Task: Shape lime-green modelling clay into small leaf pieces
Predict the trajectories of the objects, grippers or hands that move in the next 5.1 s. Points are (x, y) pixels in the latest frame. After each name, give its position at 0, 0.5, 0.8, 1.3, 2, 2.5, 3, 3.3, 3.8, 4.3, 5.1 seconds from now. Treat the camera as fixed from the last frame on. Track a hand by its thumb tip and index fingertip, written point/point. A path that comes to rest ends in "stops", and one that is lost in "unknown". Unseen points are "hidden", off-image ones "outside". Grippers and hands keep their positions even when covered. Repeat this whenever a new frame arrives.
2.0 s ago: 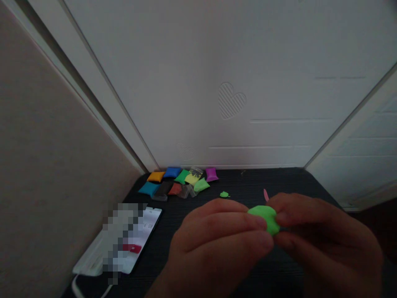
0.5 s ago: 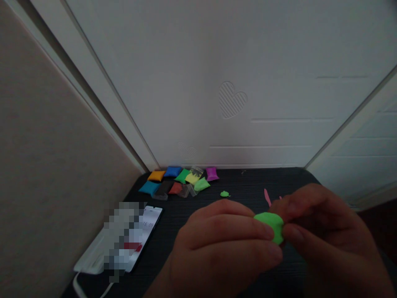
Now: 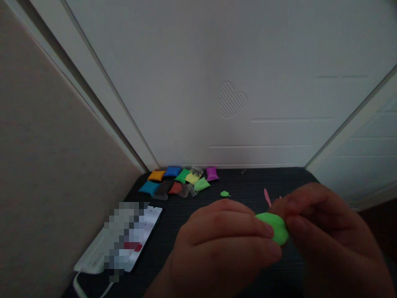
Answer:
large lime-green clay piece: (274, 228) (258, 211) (257, 213) (255, 208) (250, 202) (250, 203) (251, 203) (251, 203) (251, 202) (251, 202) (259, 217)
left hand: (268, 258)/(274, 249) (254, 217)/(255, 205) (253, 216)/(256, 205) (252, 217)/(254, 204) (250, 211)/(251, 200) (248, 211)/(251, 198) (248, 208)/(250, 197) (248, 210)/(250, 199) (248, 210)/(250, 197) (248, 209)/(250, 197) (260, 232)/(264, 208)
right hand: (287, 221)/(290, 216) (263, 221)/(261, 212) (267, 218)/(262, 217) (264, 213)/(262, 209) (257, 208)/(253, 204) (256, 207)/(249, 204) (255, 210)/(249, 205) (256, 209)/(250, 204) (254, 211)/(248, 205) (254, 210)/(247, 207) (256, 219)/(251, 217)

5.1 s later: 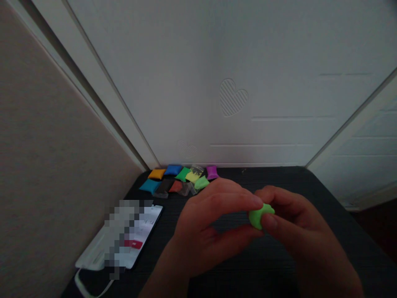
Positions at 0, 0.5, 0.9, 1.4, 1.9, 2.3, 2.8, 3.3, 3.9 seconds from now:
large lime-green clay piece: (260, 216) (257, 222) (256, 224) (255, 226) (255, 226) (252, 232) (248, 236) (250, 228) (256, 202)
left hand: (261, 232)/(266, 207) (261, 241)/(267, 211) (259, 241)/(266, 213) (264, 249)/(268, 211) (262, 243)/(267, 209) (261, 243)/(268, 216) (257, 239)/(275, 217) (258, 236)/(271, 205) (247, 211)/(256, 196)
right hand: (257, 218)/(252, 216) (255, 222)/(250, 220) (255, 225)/(252, 223) (254, 230)/(257, 231) (255, 230)/(258, 234) (255, 229)/(257, 233) (253, 231)/(257, 237) (253, 223)/(253, 229) (260, 214)/(253, 204)

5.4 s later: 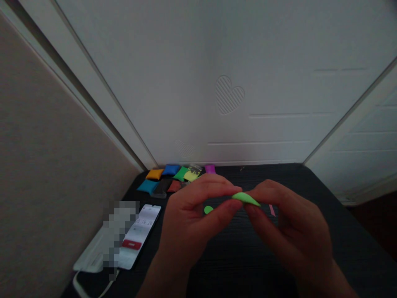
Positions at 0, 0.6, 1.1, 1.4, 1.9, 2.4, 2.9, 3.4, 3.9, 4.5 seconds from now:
large lime-green clay piece: (246, 198) (244, 194) (244, 194) (243, 193) (239, 187) (241, 182) (213, 196) (238, 191) (243, 190) (245, 189)
left hand: (238, 203)/(243, 193) (237, 197)/(242, 192) (230, 186)/(243, 191) (231, 185)/(239, 189) (236, 195)/(241, 186) (227, 182)/(230, 167) (214, 179)/(220, 171) (196, 171)/(200, 167) (226, 181)/(232, 178) (227, 191)/(226, 191)
right hand: (250, 214)/(243, 206) (246, 209)/(242, 205) (247, 205)/(243, 202) (245, 205)/(241, 202) (243, 199)/(237, 190) (244, 194)/(239, 193) (218, 197)/(218, 204) (241, 193)/(239, 200) (248, 190)/(245, 199) (250, 190)/(246, 197)

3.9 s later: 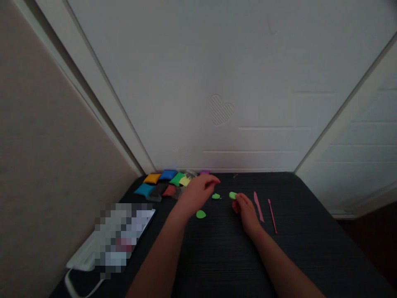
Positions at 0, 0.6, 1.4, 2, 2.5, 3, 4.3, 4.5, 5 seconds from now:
large lime-green clay piece: (233, 195) (234, 195) (231, 195) (228, 202) (221, 211) (220, 206) (217, 246) (218, 196) (210, 169)
left hand: (214, 185)/(220, 183) (219, 196)/(218, 197) (200, 217)/(201, 213) (209, 204)/(210, 197) (217, 210)/(219, 211) (215, 211)/(214, 201) (213, 245)/(214, 243) (214, 203)/(216, 198) (203, 176)/(207, 171)
right hand: (237, 195)/(234, 203) (238, 195)/(235, 202) (236, 196)/(233, 203) (232, 202)/(230, 208) (224, 211)/(223, 216) (223, 207)/(223, 213) (219, 248)/(219, 257) (222, 206)/(220, 215) (211, 178)/(204, 175)

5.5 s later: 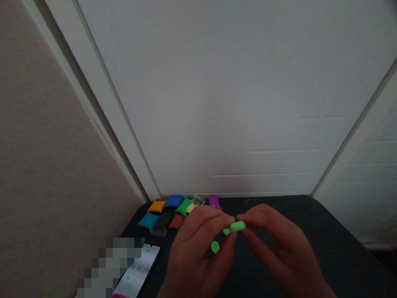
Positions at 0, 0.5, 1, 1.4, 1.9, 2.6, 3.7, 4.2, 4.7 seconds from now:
large lime-green clay piece: (238, 226) (249, 271) (243, 239) (237, 226) (236, 222) (241, 227) (237, 232) (233, 222) (236, 215)
left hand: (233, 237)/(238, 225) (244, 272)/(255, 265) (239, 247)/(243, 239) (233, 234)/(236, 227) (231, 231)/(235, 224) (236, 235)/(241, 225) (231, 236)/(233, 228) (228, 230)/(231, 228) (228, 227)/(229, 223)
right hand: (243, 235)/(235, 224) (254, 274)/(248, 266) (245, 248)/(247, 240) (242, 233)/(241, 223) (238, 230)/(236, 222) (242, 234)/(242, 232) (236, 241)/(228, 236) (234, 235)/(232, 235) (236, 228)/(234, 226)

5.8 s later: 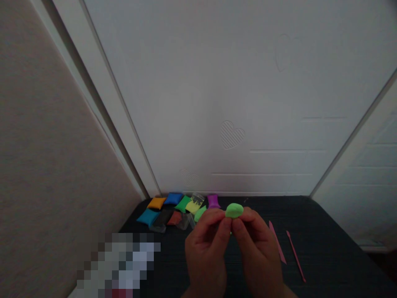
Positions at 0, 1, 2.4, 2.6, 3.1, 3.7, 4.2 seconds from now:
large lime-green clay piece: (234, 210) (238, 218) (234, 221) (236, 224) (237, 231) (235, 228) (234, 228)
left hand: (227, 220)/(227, 216) (234, 223)/(236, 224) (227, 228)/(234, 217) (222, 229)/(233, 224) (221, 232)/(230, 229) (224, 229)/(228, 230) (225, 228)/(228, 223)
right hand: (234, 223)/(232, 222) (243, 228)/(237, 217) (242, 233)/(241, 222) (242, 237)/(242, 224) (243, 238)/(241, 232) stops

